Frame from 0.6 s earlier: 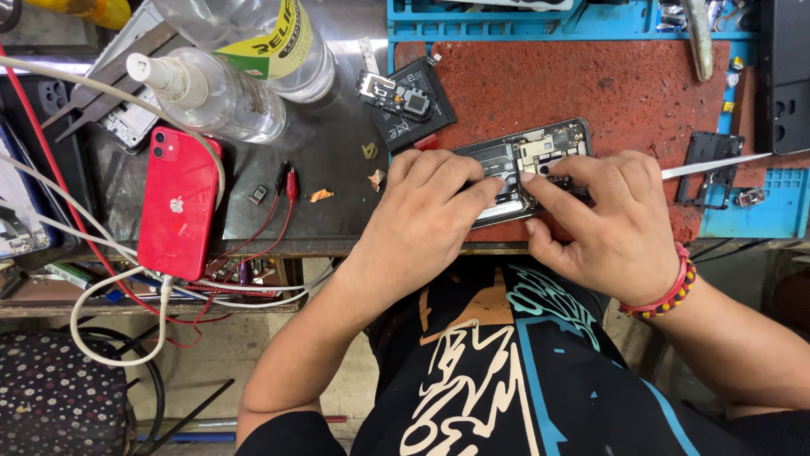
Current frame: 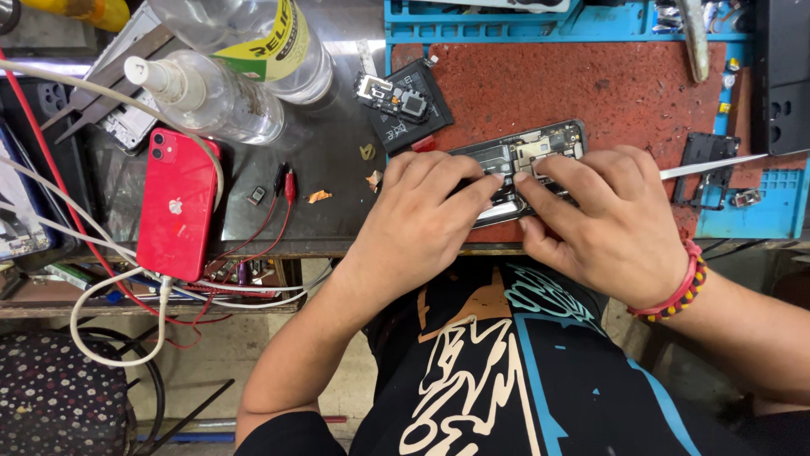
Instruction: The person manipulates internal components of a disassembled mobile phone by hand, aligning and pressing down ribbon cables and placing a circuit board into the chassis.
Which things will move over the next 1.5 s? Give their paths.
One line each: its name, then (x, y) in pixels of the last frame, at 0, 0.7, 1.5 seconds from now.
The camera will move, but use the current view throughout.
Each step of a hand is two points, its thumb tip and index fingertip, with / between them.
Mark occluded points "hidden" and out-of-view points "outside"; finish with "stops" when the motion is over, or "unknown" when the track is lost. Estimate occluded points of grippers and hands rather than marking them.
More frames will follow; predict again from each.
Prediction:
disassembled phone chassis: (504, 176) (497, 171) (488, 179)
left hand: (475, 208)/(495, 179) (464, 242)/(456, 200) (469, 245)/(460, 194)
right hand: (530, 222)/(523, 183) (512, 233)/(497, 193) (495, 237)/(484, 191)

